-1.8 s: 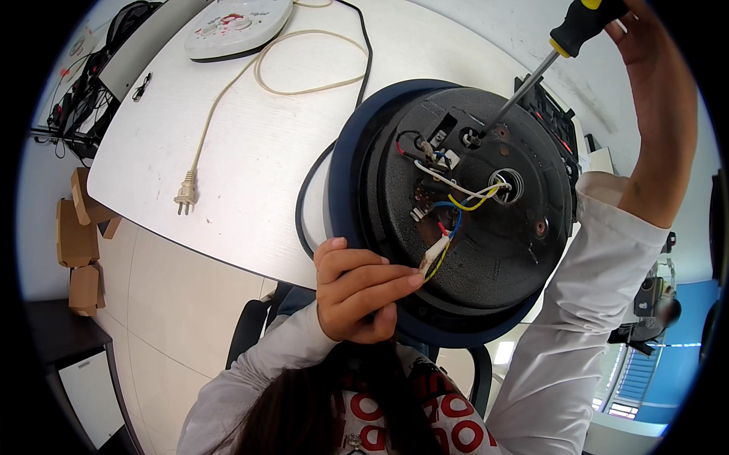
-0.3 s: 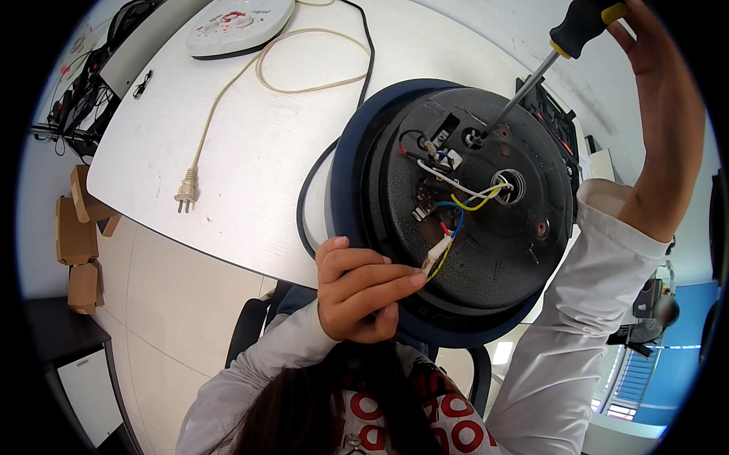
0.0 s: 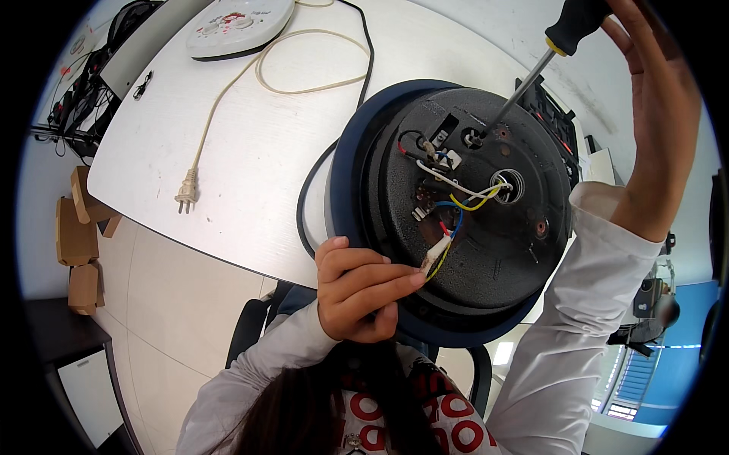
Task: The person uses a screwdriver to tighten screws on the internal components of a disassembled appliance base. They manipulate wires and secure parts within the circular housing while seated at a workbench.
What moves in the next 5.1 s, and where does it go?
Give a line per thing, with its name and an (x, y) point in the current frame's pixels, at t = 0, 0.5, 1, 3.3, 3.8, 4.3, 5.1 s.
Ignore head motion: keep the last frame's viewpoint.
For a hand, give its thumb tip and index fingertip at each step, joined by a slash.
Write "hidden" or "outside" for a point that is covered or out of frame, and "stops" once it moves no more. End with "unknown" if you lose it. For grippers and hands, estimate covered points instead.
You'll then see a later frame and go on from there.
black and yellow screwdriver: (564, 36) (562, 33) (563, 34) (652, 84) (510, 115) (498, 114) (500, 112)

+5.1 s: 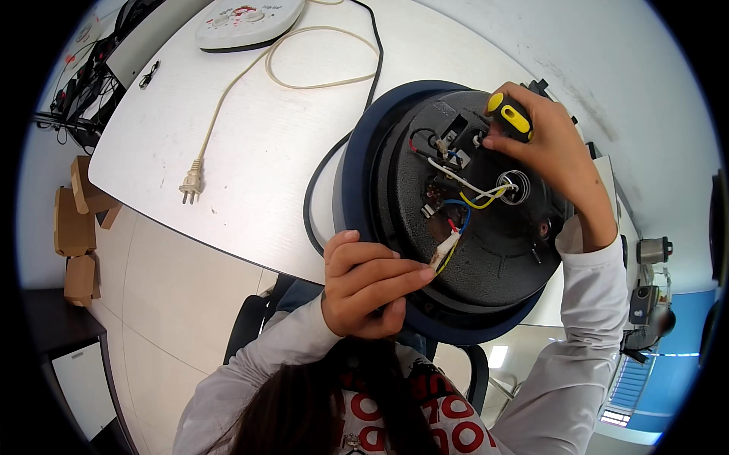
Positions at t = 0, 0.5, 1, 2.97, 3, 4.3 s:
black and yellow screwdriver: (510, 116) (513, 115) (516, 113) (537, 114) (539, 113) (627, 200)
left hand: (394, 292)/(425, 272) (395, 293)/(427, 271) (398, 293)/(430, 271) (417, 287)/(452, 270) (417, 288)/(452, 270) (411, 288)/(430, 266)
right hand: (491, 141)/(497, 109) (496, 143)/(499, 110) (497, 140)/(501, 112) (508, 138)/(513, 109) (508, 138)/(514, 109) (599, 209)/(614, 185)

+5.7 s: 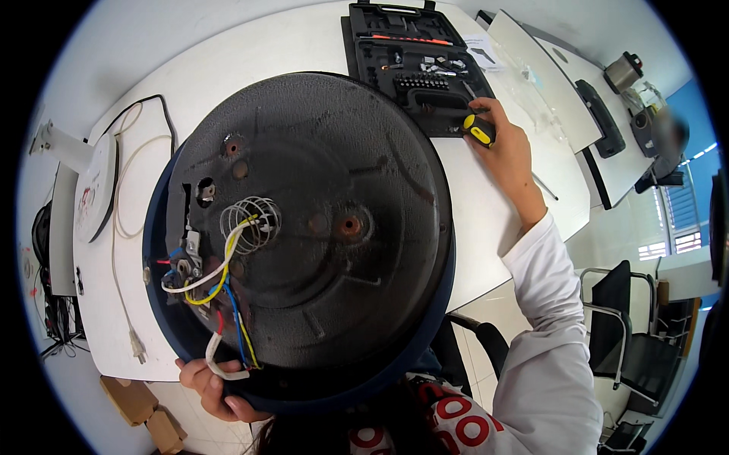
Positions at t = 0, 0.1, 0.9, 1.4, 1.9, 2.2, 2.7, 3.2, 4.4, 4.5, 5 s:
black and yellow screwdriver: (478, 129) (479, 131) (482, 131) (521, 151) (549, 267) (594, 334) (530, 121) (340, 36) (339, 53) (341, 52) (344, 44)
left hand: (233, 399)/(203, 371) (233, 398)/(202, 370) (244, 392)/(226, 371) (254, 369)/(253, 343) (201, 370)/(189, 344) outside outside outside outside stops
right hand: (470, 135)/(475, 104) (469, 137)/(476, 104) (475, 135)/(480, 105) (503, 140)/(512, 127) (515, 233)/(538, 223) (586, 441)/(663, 320) unknown

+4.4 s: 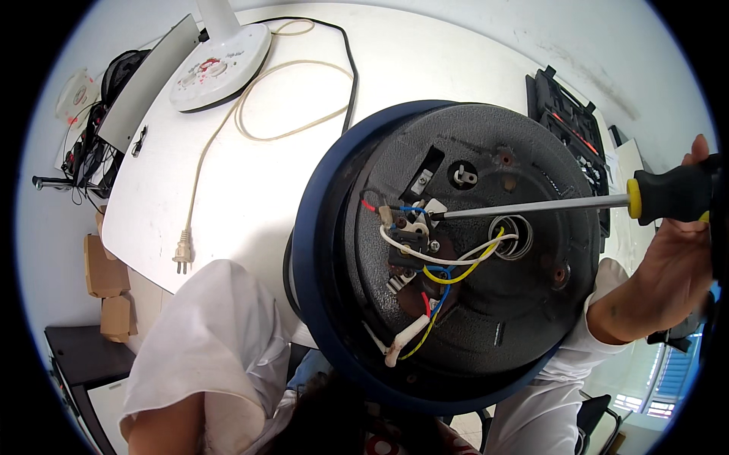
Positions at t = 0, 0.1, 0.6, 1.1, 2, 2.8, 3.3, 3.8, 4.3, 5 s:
black and yellow screwdriver: (647, 197) (647, 196) (644, 186) (641, 180) (599, 93) (577, 89) (566, 92) (578, 82) (587, 116) (605, 110)

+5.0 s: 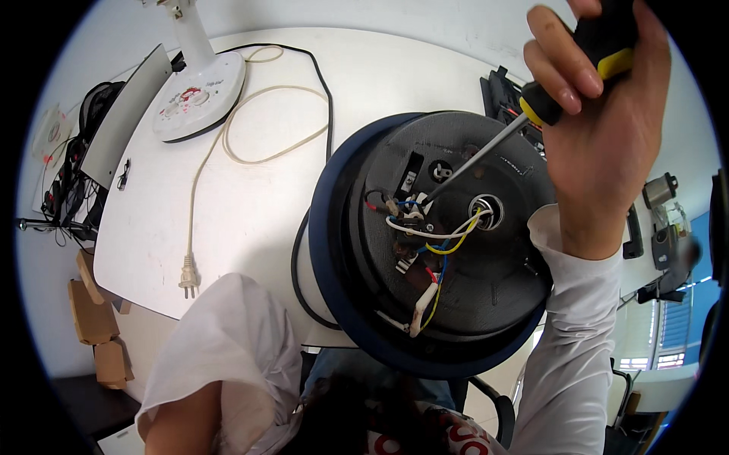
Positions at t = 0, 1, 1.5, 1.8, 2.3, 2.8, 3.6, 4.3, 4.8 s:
black and yellow screwdriver: (541, 104) (559, 138) (565, 126) (570, 134) (581, 136) (581, 120) (569, 120) (576, 118) (568, 122)
left hand: outside outside (394, 195)/(386, 182) (407, 210)/(409, 192) (407, 201)/(405, 185) (405, 202)/(395, 197) (399, 200)/(396, 196) (406, 202)/(394, 200) (406, 200)/(394, 200)

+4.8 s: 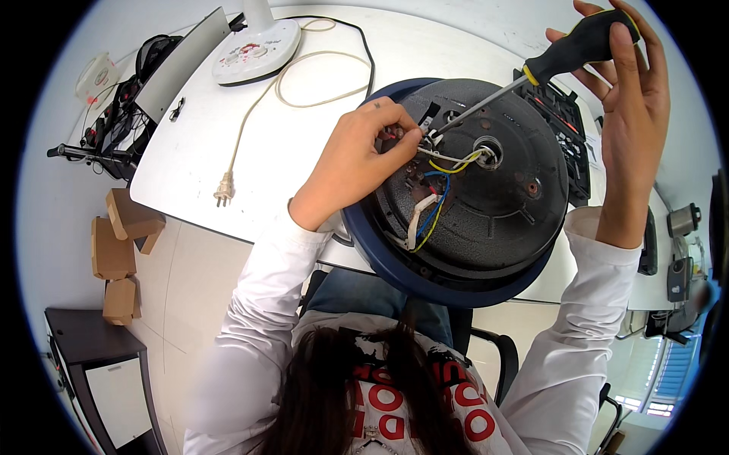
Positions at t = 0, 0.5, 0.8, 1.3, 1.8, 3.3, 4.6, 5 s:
black and yellow screwdriver: (541, 68) (508, 38) (485, 34) (479, 27) (498, 36) (481, 40) (497, 60) (482, 38)
left hand: (419, 134)/(410, 136) (410, 135)/(409, 134) (411, 136)/(408, 135) (410, 138)/(407, 136) (407, 138)/(410, 138) (414, 151)/(410, 140) (411, 173)/(407, 141) (421, 172)/(411, 140)
right hand: (615, 15)/outside outside outside outside outside unknown

